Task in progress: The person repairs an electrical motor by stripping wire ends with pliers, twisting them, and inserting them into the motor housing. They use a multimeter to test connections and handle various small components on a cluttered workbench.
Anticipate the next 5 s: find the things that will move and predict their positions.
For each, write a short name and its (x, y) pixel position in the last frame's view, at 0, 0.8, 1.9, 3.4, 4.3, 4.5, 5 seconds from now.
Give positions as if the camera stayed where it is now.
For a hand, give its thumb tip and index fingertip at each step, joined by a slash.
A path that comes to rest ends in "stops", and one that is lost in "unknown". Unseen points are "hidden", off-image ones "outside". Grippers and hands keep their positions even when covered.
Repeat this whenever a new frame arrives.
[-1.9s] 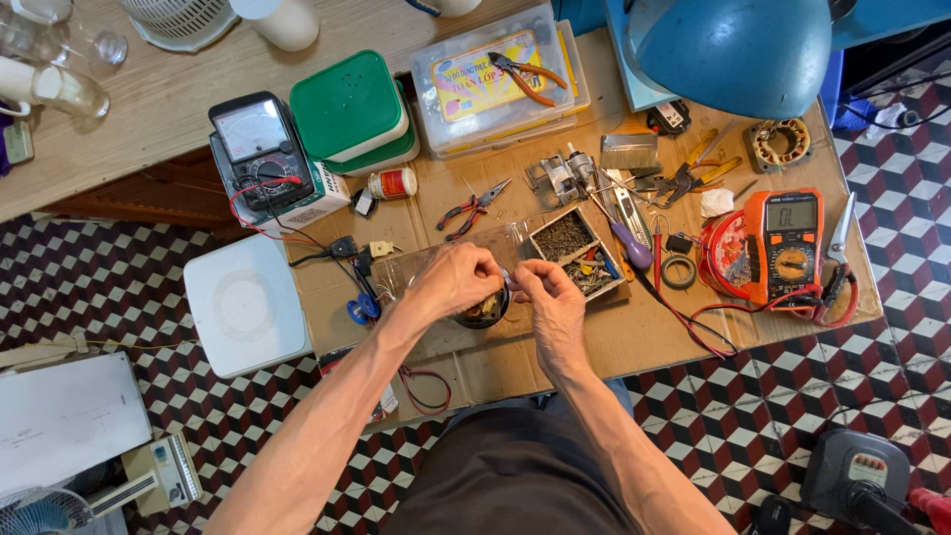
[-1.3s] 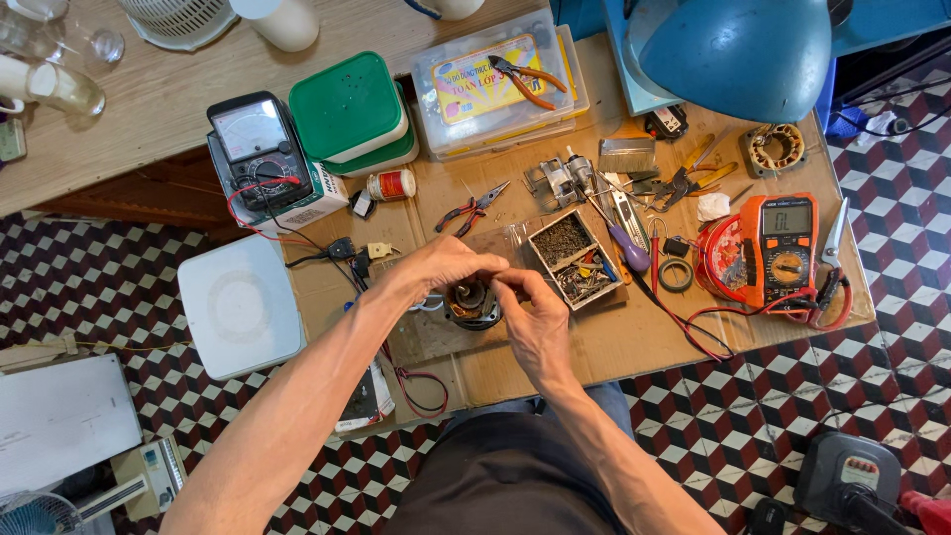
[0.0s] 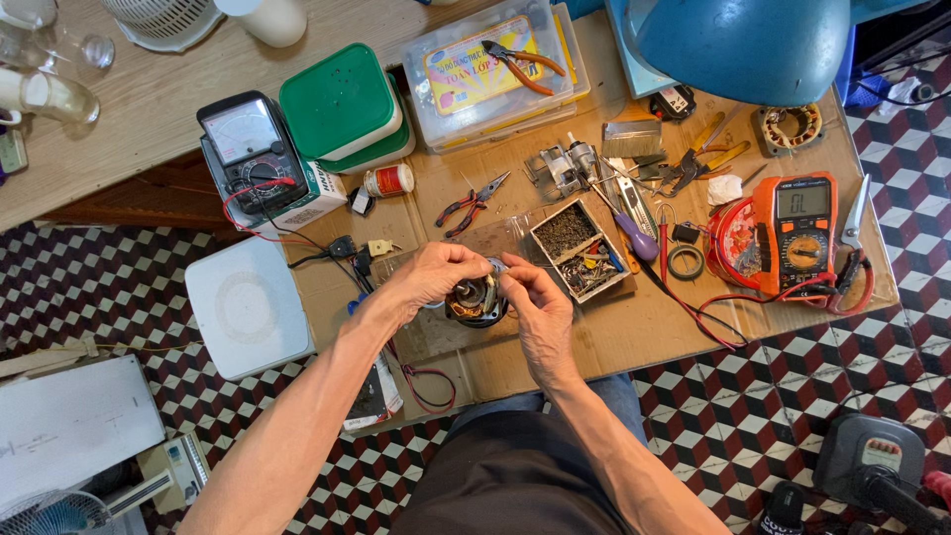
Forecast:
right hand: (509, 284)/(503, 279) (505, 260)/(503, 259) (499, 286)/(495, 283) (504, 269)/(494, 266) (501, 268)/(497, 262) (501, 269)/(497, 265) (517, 271)/(515, 262)

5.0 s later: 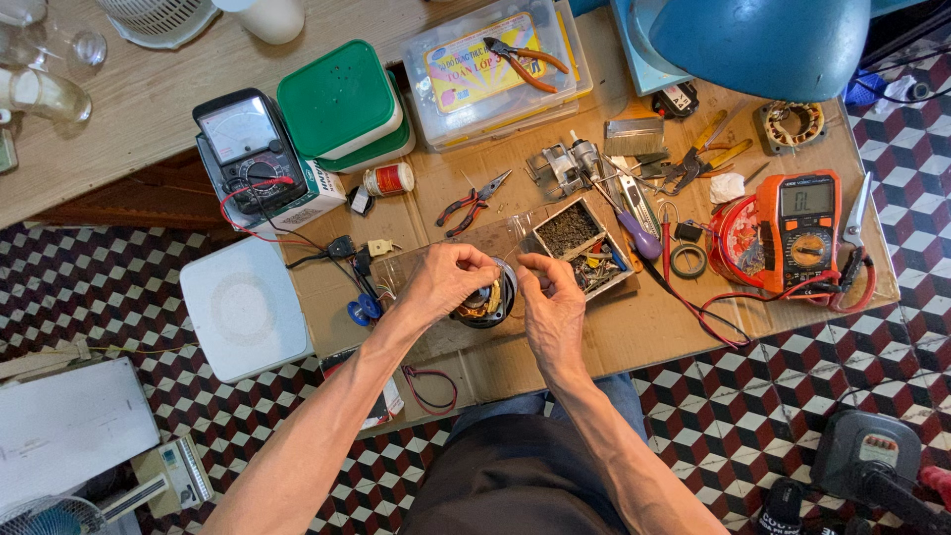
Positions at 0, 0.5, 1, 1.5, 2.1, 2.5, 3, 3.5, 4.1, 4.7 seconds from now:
thin motor lead wire: (502, 269) (502, 269) (506, 271) (506, 270) (511, 275) (516, 269) (518, 262) (522, 256) (514, 266) (510, 267)
left hand: (493, 272)/(490, 272) (494, 272)/(495, 271) (497, 270)/(494, 267) (497, 266)/(494, 256) (501, 280)/(504, 241) (508, 272)/(512, 232) (513, 266)/(513, 225) (517, 257)/(516, 217) (513, 255)/(508, 219) (513, 253)/(505, 216)
right hand: (522, 273)/(520, 264) (508, 276)/(505, 273) (517, 275)/(512, 278) (514, 272)/(509, 279) (522, 270)/(516, 274) (525, 266)/(519, 270) (527, 261)/(521, 265) (532, 255)/(526, 254) (509, 273)/(509, 277) (507, 282)/(508, 286)

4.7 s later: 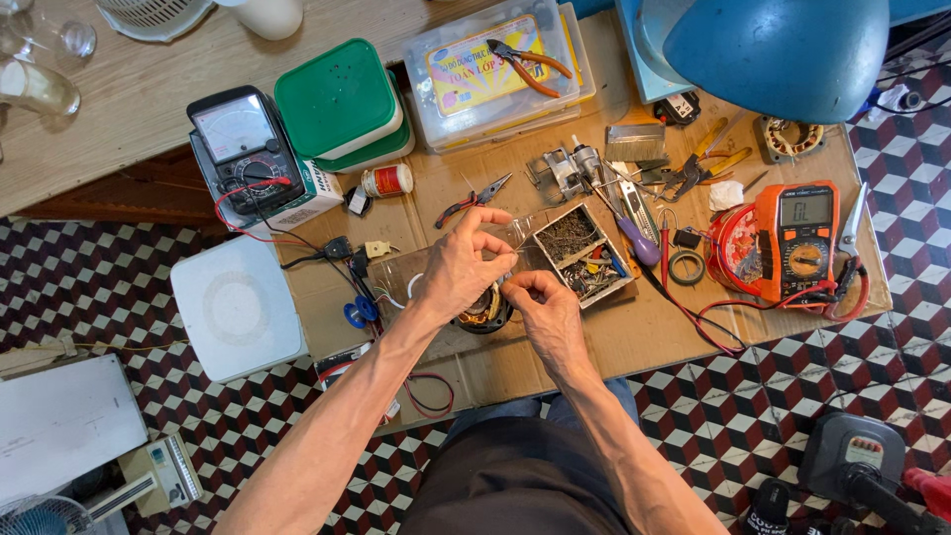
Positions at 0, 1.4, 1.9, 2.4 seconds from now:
left hand: (512, 260)/(505, 222) (517, 267)/(524, 229) (517, 268)/(505, 226) (513, 266)/(497, 227)
right hand: (507, 288)/(507, 292) (533, 269)/(530, 270) (544, 268)/(534, 265) (511, 277)/(509, 297)

